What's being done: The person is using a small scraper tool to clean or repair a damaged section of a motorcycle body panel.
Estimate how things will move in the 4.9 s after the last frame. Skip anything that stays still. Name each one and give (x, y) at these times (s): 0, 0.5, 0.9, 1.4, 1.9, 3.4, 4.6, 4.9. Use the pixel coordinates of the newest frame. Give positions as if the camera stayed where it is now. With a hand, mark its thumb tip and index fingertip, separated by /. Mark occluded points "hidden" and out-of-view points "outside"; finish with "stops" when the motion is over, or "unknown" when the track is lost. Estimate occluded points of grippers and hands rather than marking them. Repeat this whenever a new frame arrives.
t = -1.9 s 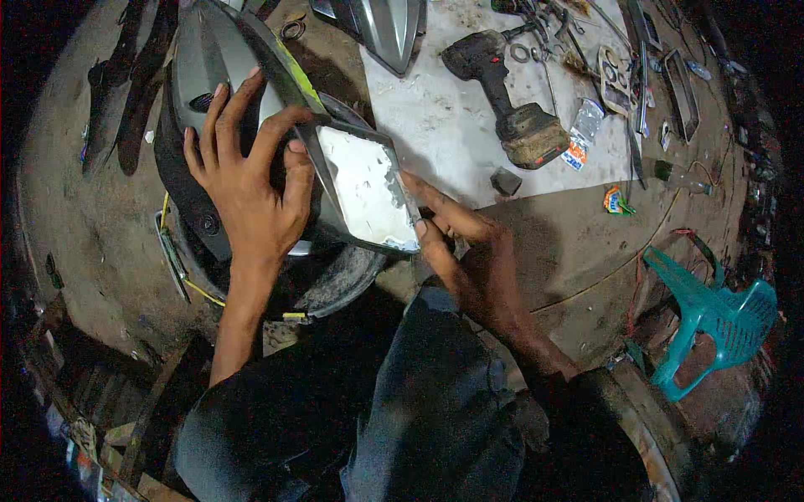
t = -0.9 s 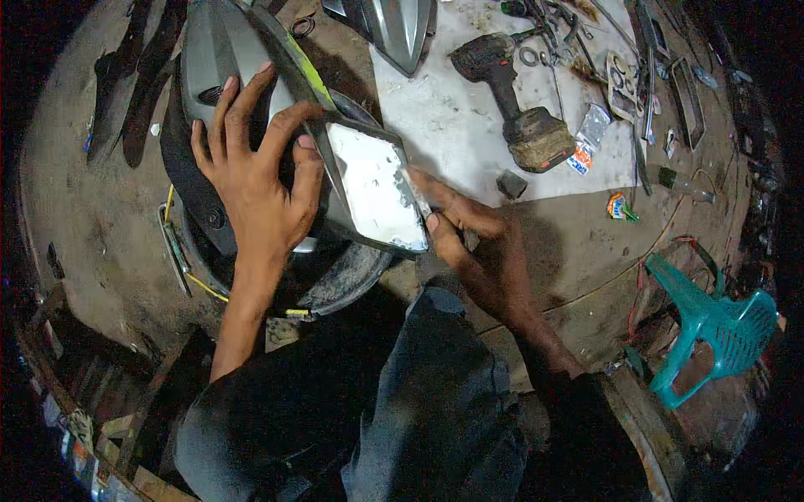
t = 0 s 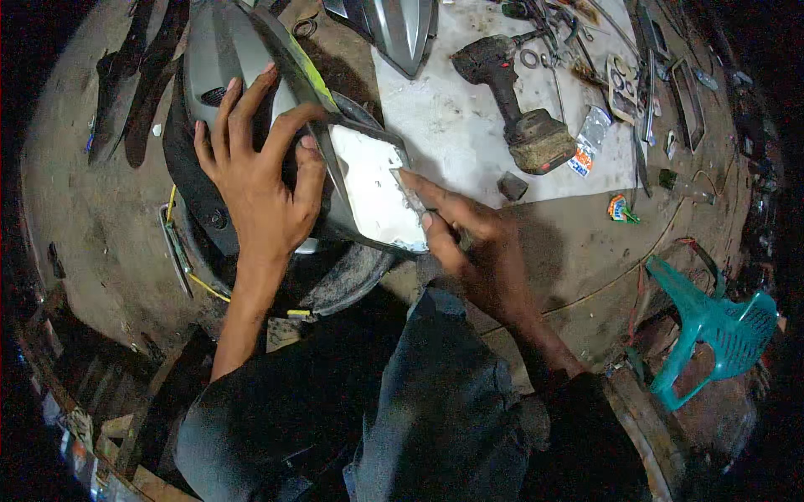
small metal scraper blade: (411, 200) (408, 202) (411, 224) (421, 231) (413, 223) (416, 227) (396, 219) (437, 208)
gray motorcycle body panel with white patch: (300, 134) (297, 135) (296, 137) (292, 135) (297, 135) (296, 133) (287, 126) (282, 112)
left hand: (302, 144)/(312, 115) (305, 144)/(310, 116) (302, 143)/(309, 117) (301, 142)/(310, 118) (304, 142)/(312, 119) (304, 139)/(313, 114) (301, 132)/(311, 103) (294, 112)/(298, 83)
right hand: (428, 227)/(406, 178) (427, 233)/(403, 186) (431, 247)/(408, 206) (434, 258)/(417, 205) (426, 254)/(408, 205) (413, 246)/(408, 208) (397, 260)/(398, 222) (434, 245)/(445, 194)

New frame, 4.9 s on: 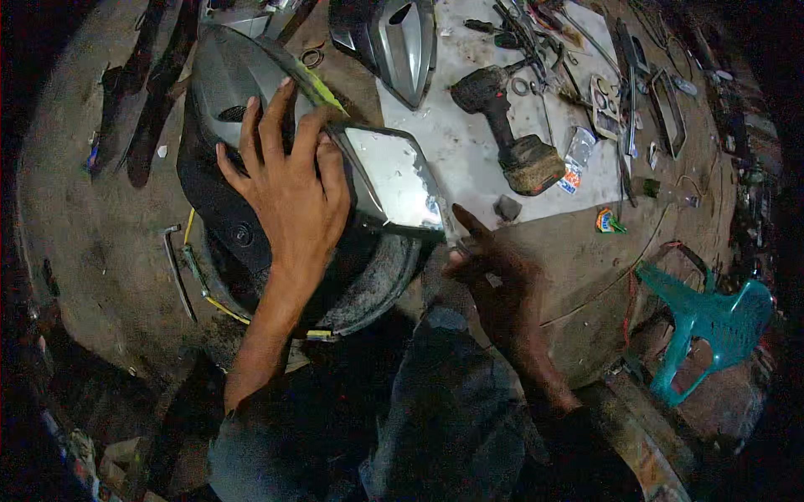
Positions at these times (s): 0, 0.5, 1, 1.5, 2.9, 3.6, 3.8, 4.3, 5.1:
small metal scraper blade: (451, 231) (439, 211) (437, 195) (430, 195) (430, 188) (447, 206) (449, 200) (442, 208) (452, 224)
right hand: (450, 264)/(458, 218) (446, 238)/(446, 250) (441, 219)/(439, 210) (433, 214)/(433, 185) (462, 209)/(443, 185) (479, 224)/(467, 204) (475, 220)/(462, 197) (473, 229)/(464, 212) (461, 242)/(451, 219)

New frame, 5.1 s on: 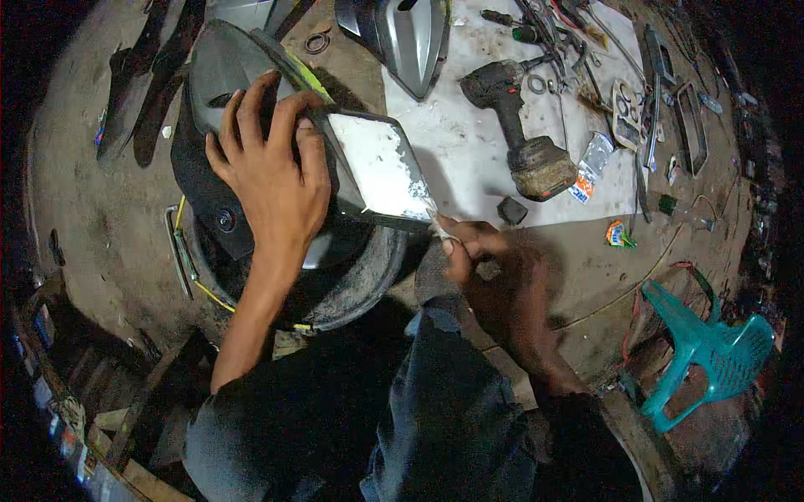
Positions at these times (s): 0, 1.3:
small metal scraper blade: (438, 227) (453, 216)
right hand: (447, 247)/(438, 222) (455, 248)/(458, 234)

